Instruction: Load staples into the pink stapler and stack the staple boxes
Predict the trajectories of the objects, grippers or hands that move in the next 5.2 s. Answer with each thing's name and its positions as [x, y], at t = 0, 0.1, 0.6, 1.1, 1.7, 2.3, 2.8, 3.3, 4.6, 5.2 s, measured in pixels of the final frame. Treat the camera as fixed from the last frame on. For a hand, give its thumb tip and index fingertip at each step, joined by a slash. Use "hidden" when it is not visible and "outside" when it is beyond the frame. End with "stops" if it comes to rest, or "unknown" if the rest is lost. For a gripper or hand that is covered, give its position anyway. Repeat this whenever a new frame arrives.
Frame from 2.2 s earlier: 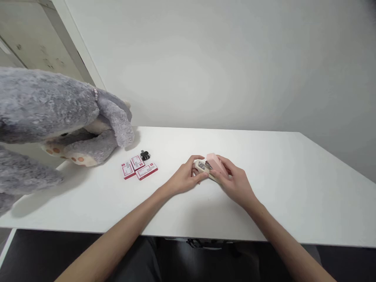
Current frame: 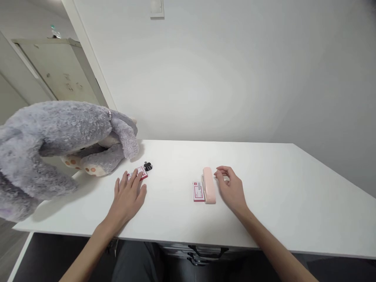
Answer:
red and white staple box: [199, 191] [199, 191] [199, 191] [199, 191] [199, 191] [199, 191] [199, 191] [201, 198] [200, 200] [200, 200]
red and white staple box: [142, 172] [143, 175] [173, 195] [181, 191] [204, 188] [206, 190] [206, 190] [202, 195] [200, 198] [200, 198]
red and white staple box: [131, 178] [132, 181] [162, 208] [168, 197] [186, 184] [184, 178] [199, 186] stops
black binder clips: [148, 166] [148, 166] [148, 166] [148, 166] [148, 166] [148, 166] [148, 166] [148, 166] [163, 167] [199, 174]
left hand: [145, 186]/[143, 172] [144, 190]/[144, 175] [169, 213]/[170, 187] [178, 200]/[174, 180] [197, 194]/[190, 161] [190, 173]/[187, 169] [200, 182]/[195, 175] [200, 189]/[194, 177] [160, 175]/[164, 165] [185, 183]/[200, 168]
right hand: [218, 171]/[217, 171] [218, 171]/[216, 171] [218, 172]/[216, 172] [218, 171]/[215, 171] [217, 171]/[214, 171] [217, 169]/[215, 175] [210, 174]/[215, 181] stops

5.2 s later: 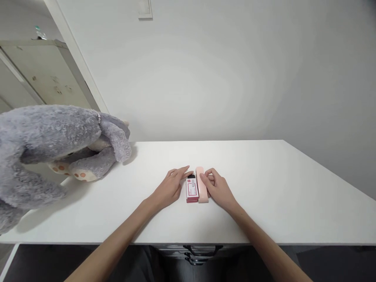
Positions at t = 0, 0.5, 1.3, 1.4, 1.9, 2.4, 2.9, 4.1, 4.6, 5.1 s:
pink stapler: [202, 185] [202, 185] [203, 185] [205, 184] [228, 179] [258, 175] [263, 175] stops
red and white staple box: [192, 201] [192, 201] [194, 204] [198, 204] [223, 196] [252, 190] [257, 189] stops
red and white staple box: [192, 198] [192, 198] [194, 201] [198, 201] [222, 193] [251, 187] [257, 186] stops
red and white staple box: [192, 188] [192, 188] [193, 191] [196, 190] [221, 186] [253, 181] [257, 180] stops
black binder clips: [191, 175] [191, 178] [192, 178] [193, 178] [213, 174] [240, 171] [244, 170] stops
left hand: [178, 184]/[192, 169] [172, 182]/[179, 165] [150, 170]/[151, 163] [150, 169]/[151, 163] [151, 170]/[152, 164] [153, 170]/[154, 164] [154, 170]/[155, 165] [175, 167]/[171, 171] stops
right hand: [201, 175]/[206, 181] [211, 172]/[212, 180] [161, 183]/[172, 172] [164, 183]/[176, 172] [187, 180]/[196, 169] [214, 176]/[221, 166] [221, 173]/[226, 164] [193, 165]/[195, 158] stops

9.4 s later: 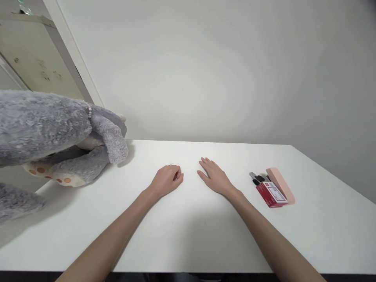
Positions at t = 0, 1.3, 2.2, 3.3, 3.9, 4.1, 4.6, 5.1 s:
pink stapler: [280, 186] [280, 186] [280, 186] [280, 186] [280, 186] [280, 186] [280, 186] [269, 182]
red and white staple box: [272, 199] [272, 199] [272, 199] [272, 199] [272, 199] [272, 199] [272, 199] [258, 194]
red and white staple box: [274, 193] [274, 193] [274, 193] [274, 193] [274, 193] [274, 193] [274, 193] [260, 188]
left hand: [181, 175]/[176, 180] [182, 175]/[176, 180] [182, 175]/[176, 180] [181, 174]/[175, 179] [179, 179]/[170, 182] [178, 180]/[169, 182] [172, 188]/[167, 191] [168, 197]/[169, 206]

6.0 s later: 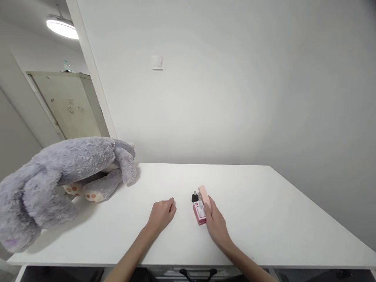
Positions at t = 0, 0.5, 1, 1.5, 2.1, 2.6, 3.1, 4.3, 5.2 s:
red and white staple box: [201, 222] [196, 223] [195, 223] [196, 225] [172, 215] [139, 205] stops
red and white staple box: [201, 220] [196, 220] [196, 218] [196, 218] [170, 206] [141, 194] [148, 193] stops
red and white staple box: [199, 210] [195, 211] [195, 209] [195, 211] [170, 202] [147, 191] [154, 189] stops
black binder clips: [195, 197] [192, 197] [191, 198] [191, 198] [191, 198] [191, 198] [191, 198] [160, 184] [156, 188]
left hand: [170, 207]/[170, 212] [185, 222]/[185, 206] [193, 229]/[188, 203] [193, 232]/[189, 204] [170, 216]/[163, 200] [144, 207]/[137, 198] [140, 212]/[131, 202] [171, 194]/[168, 182] [173, 212]/[167, 220]
right hand: [207, 204]/[205, 194] [205, 206]/[204, 194] [208, 204]/[206, 199] [211, 208]/[220, 223] [210, 213]/[221, 227] [210, 215]/[216, 234] [208, 214]/[213, 234] [205, 211]/[211, 230] [205, 214]/[214, 227]

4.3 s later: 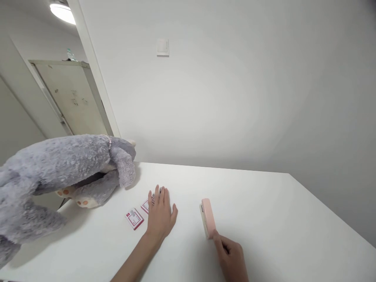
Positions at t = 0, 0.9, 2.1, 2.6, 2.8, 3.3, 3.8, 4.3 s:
pink stapler: [207, 218] [207, 218] [207, 218] [204, 226] [200, 233] [194, 239] stops
left hand: [173, 204]/[170, 188] [174, 229]/[167, 239] [175, 228]/[169, 239] [176, 228]/[171, 237] [180, 235]/[177, 228] [184, 247]/[185, 244] [186, 248]/[184, 242] [187, 248]/[185, 245]
right hand: [213, 232]/[220, 257] [213, 235]/[224, 253] [209, 229]/[219, 215] [211, 238]/[210, 224] [207, 242]/[204, 231] [200, 246]/[197, 236] stops

